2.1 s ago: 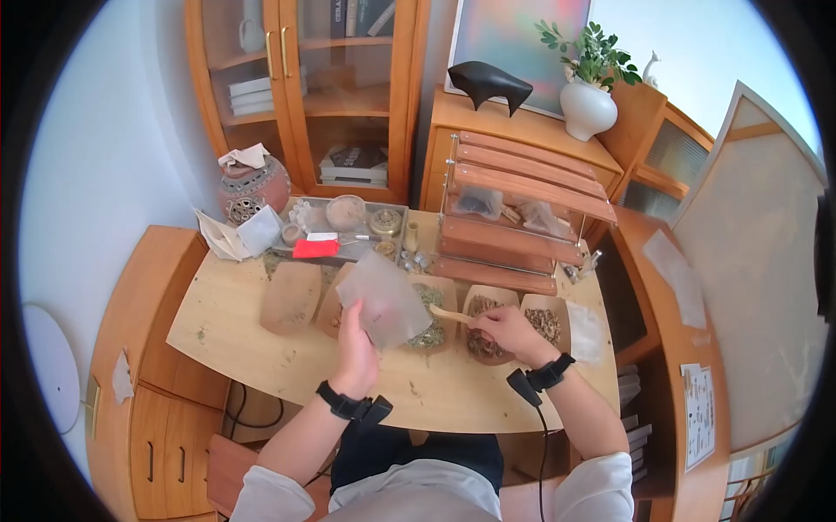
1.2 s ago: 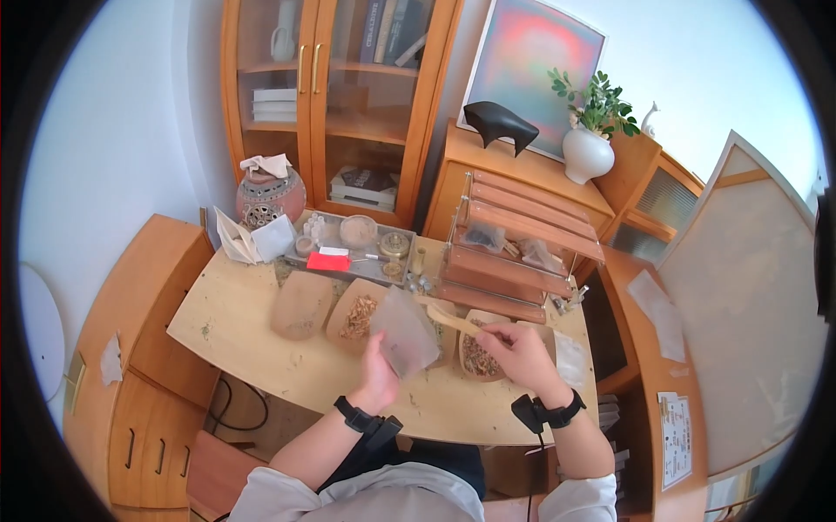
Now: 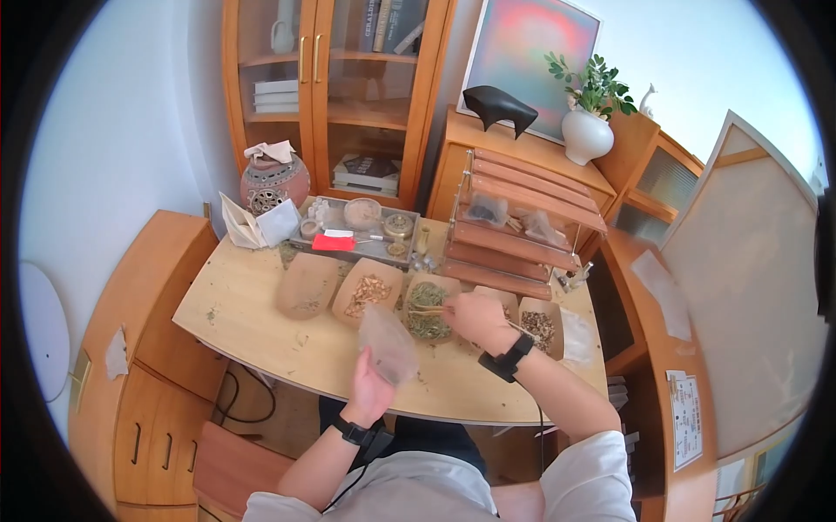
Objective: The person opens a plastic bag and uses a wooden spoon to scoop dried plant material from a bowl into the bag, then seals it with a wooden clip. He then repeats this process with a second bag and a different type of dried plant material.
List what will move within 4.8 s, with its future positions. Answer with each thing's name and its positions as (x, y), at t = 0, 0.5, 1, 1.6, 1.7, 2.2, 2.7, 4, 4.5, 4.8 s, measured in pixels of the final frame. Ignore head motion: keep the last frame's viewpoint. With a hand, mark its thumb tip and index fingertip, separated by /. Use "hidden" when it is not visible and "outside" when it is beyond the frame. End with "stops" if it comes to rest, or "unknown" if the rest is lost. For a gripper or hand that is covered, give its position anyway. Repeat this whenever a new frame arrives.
translucent plastic bag: (388, 345) (389, 345) (390, 345) (395, 347) (394, 347) (397, 346) (395, 344) (396, 325) (408, 267) (402, 260)
wooden tongs: (438, 311) (455, 310) (465, 305) (464, 307) (471, 303) (461, 307) (456, 309) (462, 308) (465, 310) (469, 295)
left hand: (368, 348)/(387, 333) (370, 346)/(388, 333) (370, 346)/(387, 333) (373, 346)/(388, 337) (372, 346)/(386, 336) (372, 345)/(390, 336) (373, 344)/(388, 334) (372, 326)/(392, 318) (384, 264)/(403, 259) (379, 258)/(401, 253)
right hand: (447, 313)/(450, 314) (464, 313)/(468, 316) (474, 304)/(478, 307) (476, 309)/(477, 311) (484, 305)/(487, 310) (470, 307)/(474, 312) (468, 311)/(467, 316) (482, 315)/(482, 318) (472, 313)/(475, 314) (481, 298)/(484, 299)

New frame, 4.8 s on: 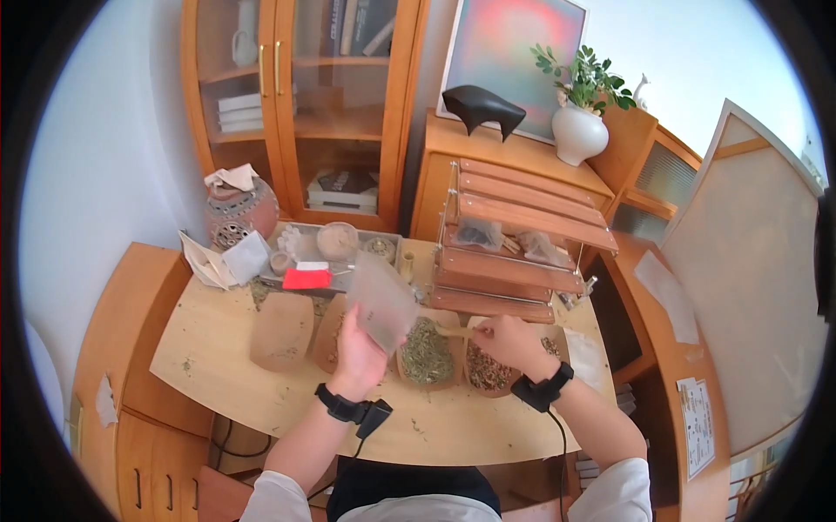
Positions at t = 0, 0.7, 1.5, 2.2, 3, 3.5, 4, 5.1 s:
translucent plastic bag: (383, 301) (382, 313) (387, 316) (391, 318) (392, 319) (388, 317) (392, 317) (395, 319)
wooden tongs: (464, 333) (441, 340) (448, 346) (470, 316) (474, 343) (466, 357) (459, 354) (472, 328)
left hand: (355, 302)/(381, 293) (356, 309)/(381, 305) (360, 312)/(382, 304) (365, 314)/(386, 308) (366, 317)/(386, 309) (360, 316)/(378, 307) (363, 315)/(379, 305) (367, 316)/(387, 308)
right hand: (477, 337)/(481, 336) (455, 343)/(456, 339) (458, 349)/(462, 347) (487, 324)/(488, 324) (494, 346)/(495, 347) (476, 356)/(481, 364) (469, 355)/(472, 361) (491, 337)/(485, 341)

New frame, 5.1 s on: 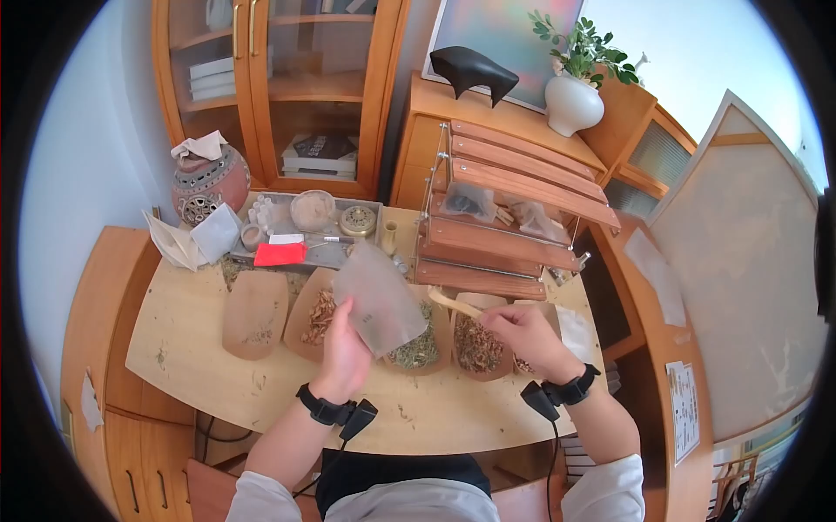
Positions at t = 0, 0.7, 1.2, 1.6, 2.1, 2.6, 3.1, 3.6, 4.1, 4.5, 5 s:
translucent plastic bag: (379, 299) (386, 302) (365, 293) (360, 294) (358, 294) (358, 294) (359, 294) (361, 296) (363, 296) (373, 297) (386, 303)
wooden tongs: (464, 308) (455, 299) (447, 303) (436, 321) (436, 326) (440, 306) (452, 309) (445, 317) (441, 324) (462, 295) (448, 302)
left hand: (347, 297)/(369, 286) (355, 299)/(380, 290) (333, 296)/(352, 281) (331, 296)/(351, 280) (329, 296)/(352, 280) (329, 295)/(353, 280) (331, 295)/(352, 278) (333, 294)/(354, 278) (334, 295)/(354, 278) (344, 296)/(366, 285) (355, 300)/(380, 290)
right hand: (485, 319)/(478, 322) (481, 312)/(480, 309) (462, 306)/(463, 304) (450, 324)/(451, 321) (448, 327)/(452, 326) (454, 308)/(456, 314) (468, 310)/(469, 308) (459, 316)/(460, 318) (456, 328)/(456, 325) (485, 303)/(479, 305) (464, 307)/(460, 306)

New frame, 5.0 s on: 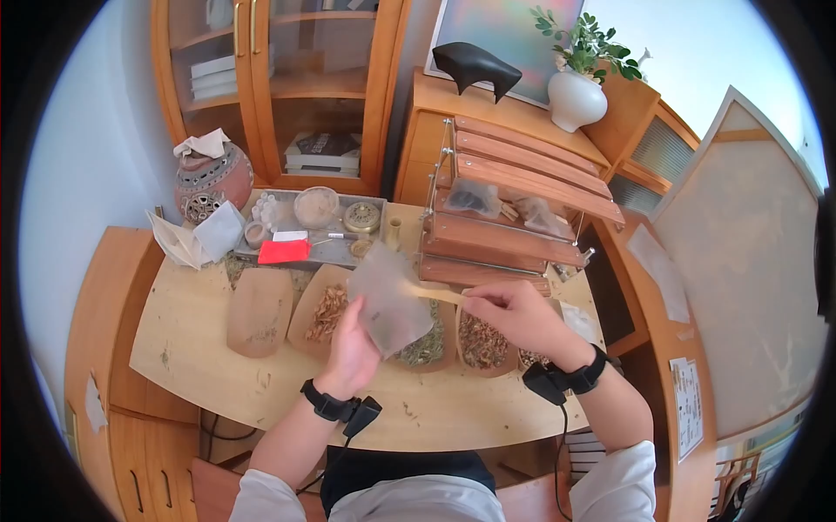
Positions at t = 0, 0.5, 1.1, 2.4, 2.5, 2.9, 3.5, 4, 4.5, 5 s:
translucent plastic bag: (391, 299) (371, 291) (373, 292) (366, 293) (366, 292) (366, 293) (367, 292) (368, 292) (371, 292) (387, 298)
wooden tongs: (453, 298) (472, 331) (447, 328) (451, 321) (452, 322) (468, 344) (451, 332) (448, 322) (454, 324) (450, 288)
left hand: (360, 296)/(385, 286) (342, 292)/(364, 280) stops
right hand: (469, 302)/(465, 301) (489, 332)/(490, 337) (458, 332)/(461, 334) (461, 325)/(464, 325) (461, 328)/(464, 326) (487, 353)/(486, 343) (467, 346)/(469, 340) (462, 333)/(470, 334) (474, 329)/(469, 332) (474, 296)/(464, 304)

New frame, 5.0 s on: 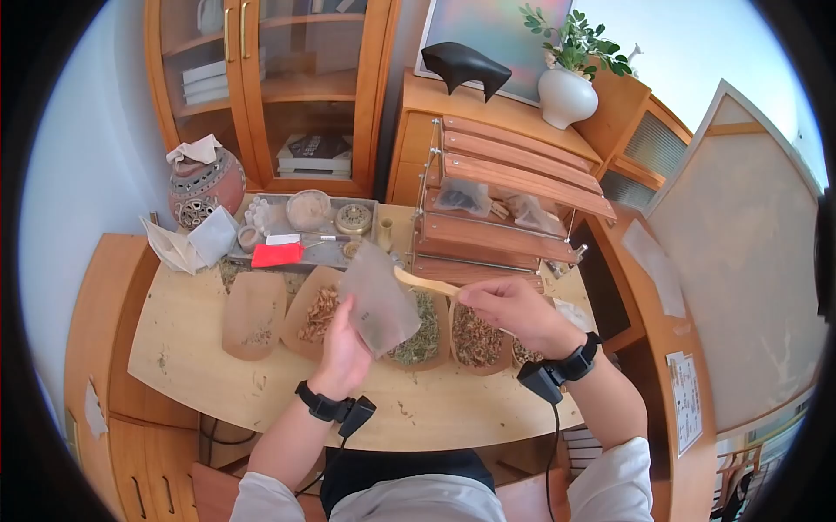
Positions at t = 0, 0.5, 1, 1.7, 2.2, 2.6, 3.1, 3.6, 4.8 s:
translucent plastic bag: (379, 299) (372, 296) (365, 293) (364, 294) (362, 294) (356, 293) (357, 293) (358, 293) hidden
wooden tongs: (440, 287) (461, 294) (452, 314) (442, 327) (435, 345) (422, 310) (461, 301) (438, 318) (440, 323)
left hand: (350, 295)/(374, 286) (344, 295)/(367, 285) (335, 293)/(355, 280) stops
right hand: (464, 295)/(455, 303) (486, 305)/(479, 312) (467, 317)/(468, 320) (456, 328)/(457, 334) (452, 356)/(454, 348) (434, 317)/(438, 312) (475, 304)/(477, 303) (450, 324)/(452, 321) (448, 325)/(451, 330)

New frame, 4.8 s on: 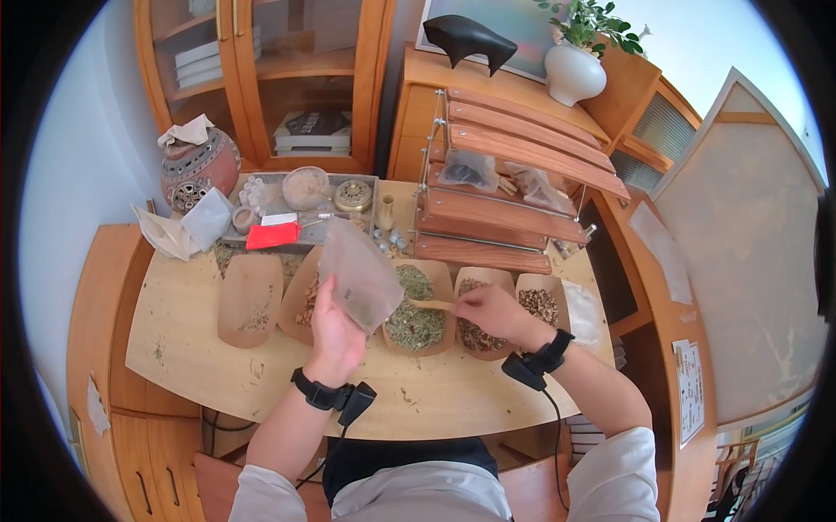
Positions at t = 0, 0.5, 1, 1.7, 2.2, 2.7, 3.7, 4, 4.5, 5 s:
translucent plastic bag: hidden (360, 275) (380, 280) (352, 273) (355, 272) (357, 272) (379, 280) (364, 273) stops
wooden tongs: (444, 305) (457, 296) (447, 265) (425, 314) (466, 291) (443, 303) (444, 276) (472, 301) (454, 317) (445, 315)
right hand: (453, 308)/(456, 313) (478, 301)/(471, 307) (476, 274)/(466, 279) (436, 325)/(433, 313) (482, 297)/(482, 292) (457, 311)/(460, 305) (471, 287)/(463, 286) (495, 309)/(493, 309) (469, 315)/(467, 328) (459, 318)/(453, 323)

